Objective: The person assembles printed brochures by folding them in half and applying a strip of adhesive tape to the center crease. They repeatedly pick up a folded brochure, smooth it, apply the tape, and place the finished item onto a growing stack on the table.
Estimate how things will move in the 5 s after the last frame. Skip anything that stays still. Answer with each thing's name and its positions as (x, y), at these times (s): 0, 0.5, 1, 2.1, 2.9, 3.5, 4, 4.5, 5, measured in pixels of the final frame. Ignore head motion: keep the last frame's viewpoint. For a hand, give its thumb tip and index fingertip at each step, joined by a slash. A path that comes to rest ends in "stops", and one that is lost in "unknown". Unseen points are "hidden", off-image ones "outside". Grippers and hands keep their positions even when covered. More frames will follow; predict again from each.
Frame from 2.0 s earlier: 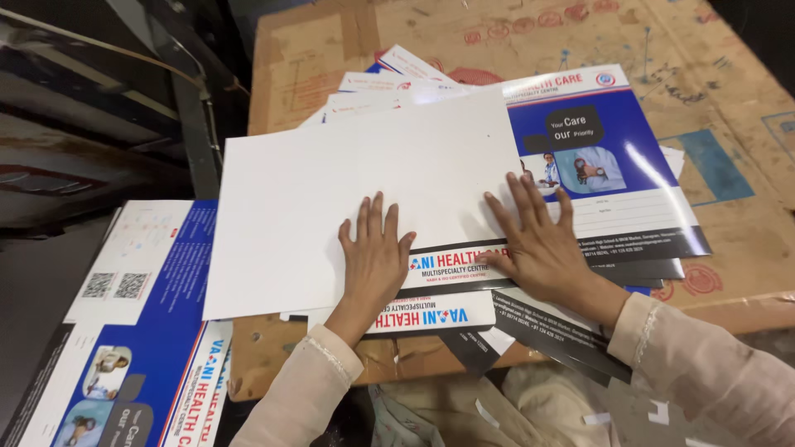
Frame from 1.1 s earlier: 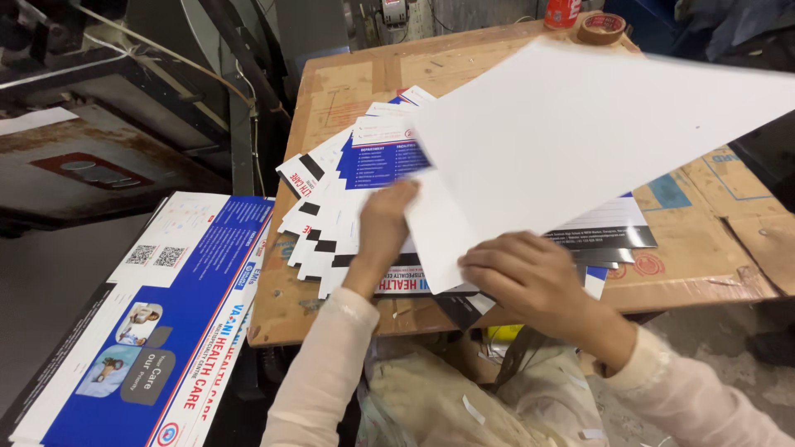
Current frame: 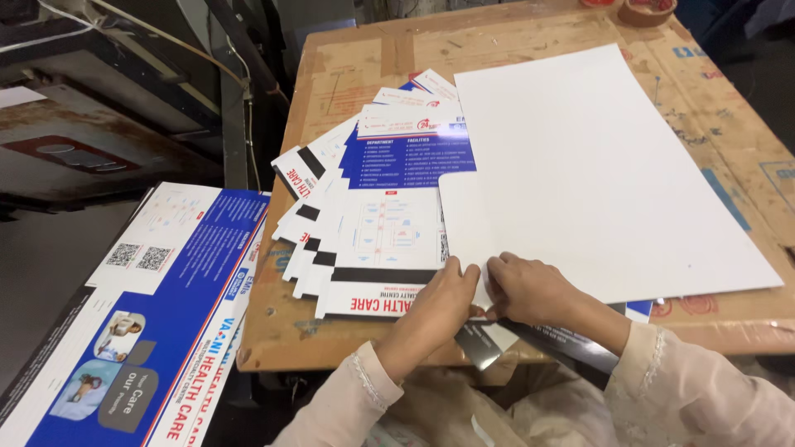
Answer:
printed health care brochure folder: (590, 174) (597, 173) (582, 184) (567, 187) (573, 198) (568, 205) (557, 208) (552, 214) (547, 219)
left hand: (479, 311)/(470, 283) (462, 318)/(466, 276) (464, 314)/(463, 295) (459, 308)/(462, 301) (459, 308)/(460, 300) (458, 311)/(460, 302) (456, 312)/(461, 306) (456, 309)/(458, 301) (455, 325)/(456, 318)
right hand: (489, 313)/(504, 289) (504, 317)/(511, 296) (480, 318)/(478, 305) (471, 309)/(468, 294) (476, 316)/(472, 304) (477, 318)/(475, 303) (472, 316)/(473, 310) (664, 346)/(679, 340) (501, 357)/(509, 342)

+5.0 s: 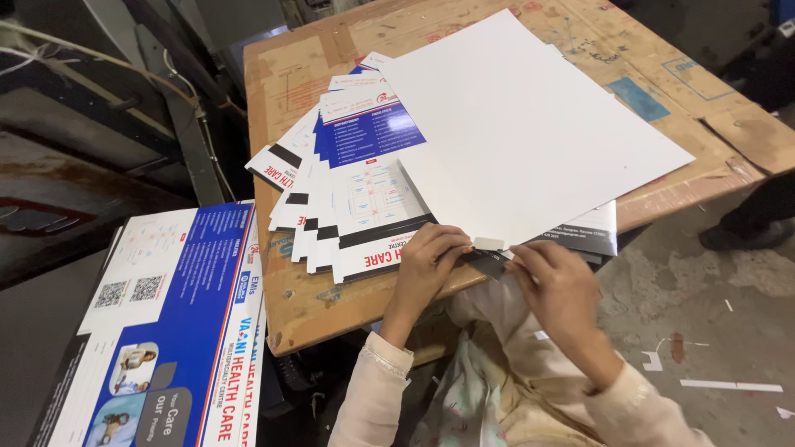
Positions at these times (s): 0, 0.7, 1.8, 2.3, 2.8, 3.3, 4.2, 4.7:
printed health care brochure folder: (522, 130) (419, 165) (391, 152) (381, 163) (386, 162) (390, 159) (396, 159) (392, 165)
left hand: (467, 248)/(467, 241) (533, 257)/(535, 246) (489, 229)/(486, 201) (410, 207)/(413, 195) (402, 218)/(396, 194) (400, 220)/(396, 197) (476, 206)/(466, 177) (471, 216)/(452, 185)
right hand: (513, 264)/(516, 249) (542, 244)/(540, 236) (529, 245)/(536, 220) (424, 325)/(441, 245) (404, 344)/(420, 257) (447, 300)/(471, 228) (472, 282)/(502, 211) (486, 276)/(519, 204)

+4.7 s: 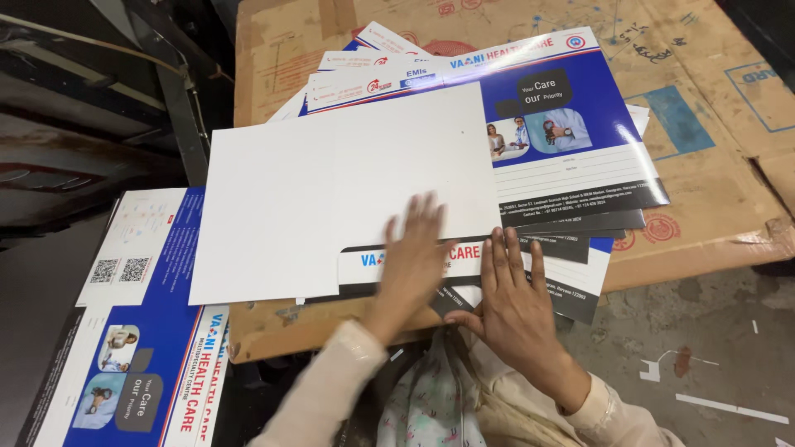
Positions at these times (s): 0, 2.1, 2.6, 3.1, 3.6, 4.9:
printed health care brochure folder: (348, 196) (290, 274) (55, 387) (130, 337) (125, 324) (125, 324)
printed health care brochure folder: (515, 143) (515, 143) (515, 143) (432, 153) (438, 152) (358, 177)
left hand: (447, 239)/(430, 201) outside outside (78, 435)/outside (240, 361)/(246, 334) (441, 297)/(450, 262)

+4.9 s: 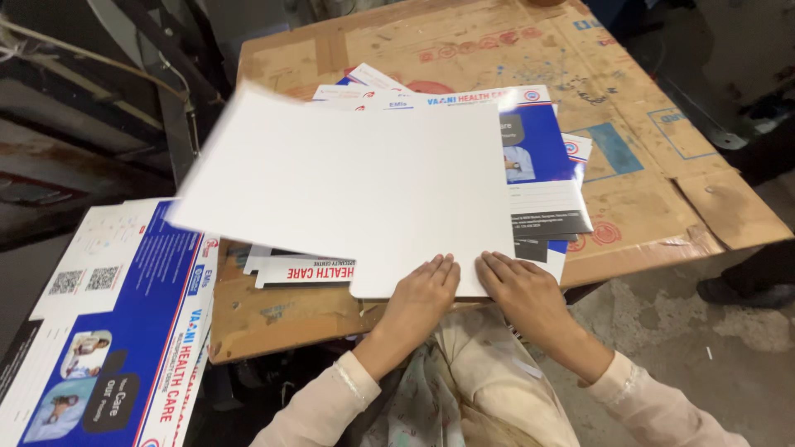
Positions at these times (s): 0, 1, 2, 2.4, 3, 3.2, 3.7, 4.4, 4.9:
printed health care brochure folder: (366, 186) (350, 171) (353, 167) (354, 174) (352, 191) (375, 155) (502, 136) (498, 129) (498, 116)
left hand: (442, 289)/(451, 257) (455, 241)/(461, 214) (401, 227)/(394, 194) (452, 212)/(447, 174) (381, 271)/(373, 234) (356, 210)/(361, 192) (395, 257)/(393, 226) (433, 260)/(422, 247) (428, 275)/(424, 234)
right hand: (490, 285)/(478, 252) (464, 240)/(473, 214) (467, 233)/(473, 185) (489, 229)/(486, 183) (523, 266)/(515, 241) (537, 224)/(536, 214) (448, 262)/(438, 256) (444, 257)/(447, 248) (462, 264)/(462, 241)

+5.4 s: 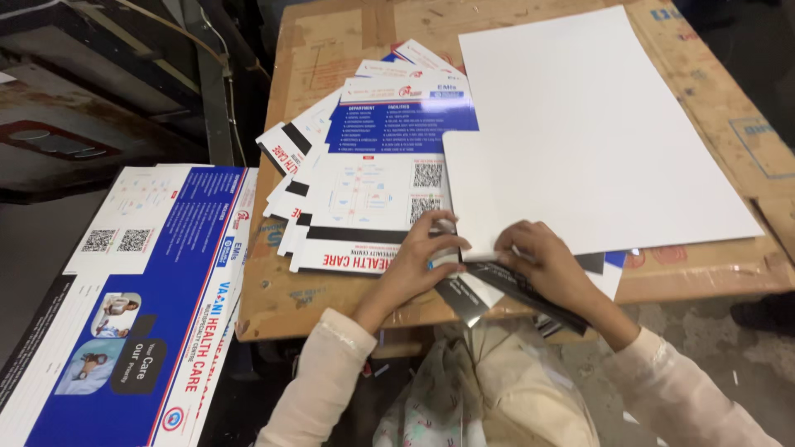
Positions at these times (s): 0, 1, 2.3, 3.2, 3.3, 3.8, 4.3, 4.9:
printed health care brochure folder: (586, 137) (544, 146) (535, 151) (533, 159) (533, 157) (427, 188) (420, 186) (424, 178)
left hand: (464, 270)/(469, 245) (460, 276)/(475, 267) (458, 277)/(472, 271) (460, 276)/(472, 269) (466, 282)/(477, 273) (457, 304)/(454, 261) (413, 255)/(398, 228) (470, 251)/(473, 214)
right hand: (503, 259)/(502, 252) (486, 279)/(482, 268) (481, 288)/(487, 276) (692, 343)/(691, 327) (597, 327)/(602, 312) (569, 296)/(573, 286) (565, 282)/(572, 283) (563, 284)/(574, 290)

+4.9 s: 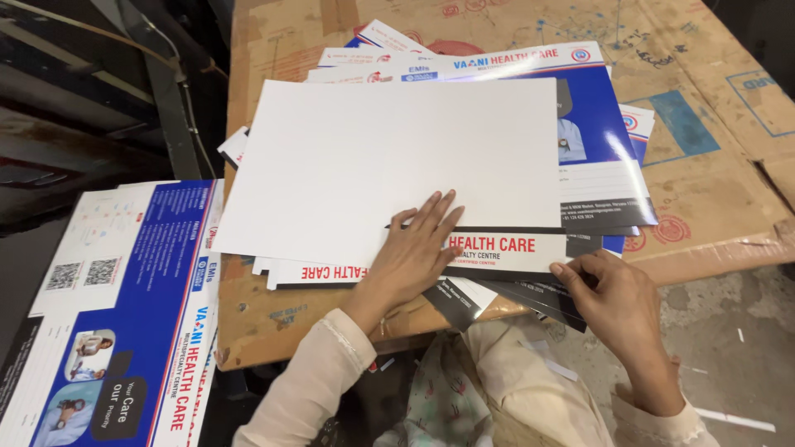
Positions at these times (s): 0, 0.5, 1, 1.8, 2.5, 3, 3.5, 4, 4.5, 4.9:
left hand: (457, 243)/(456, 204) (492, 237)/(482, 200) (485, 229)/(480, 195) (479, 227)/(475, 194) (479, 226)/(475, 194) (480, 227)/(476, 194) (478, 229)/(474, 195) (494, 256)/(473, 226) (497, 261)/(468, 229) (494, 246)/(490, 207)
right hand: (558, 267)/(569, 271) (558, 267)/(571, 274) (455, 367)/(482, 291) (561, 265)/(577, 237) (552, 278)/(578, 238) (555, 278)/(578, 251) (483, 338)/(536, 268) (558, 283)/(567, 270) (554, 280)/(566, 273) (529, 301)/(547, 256)

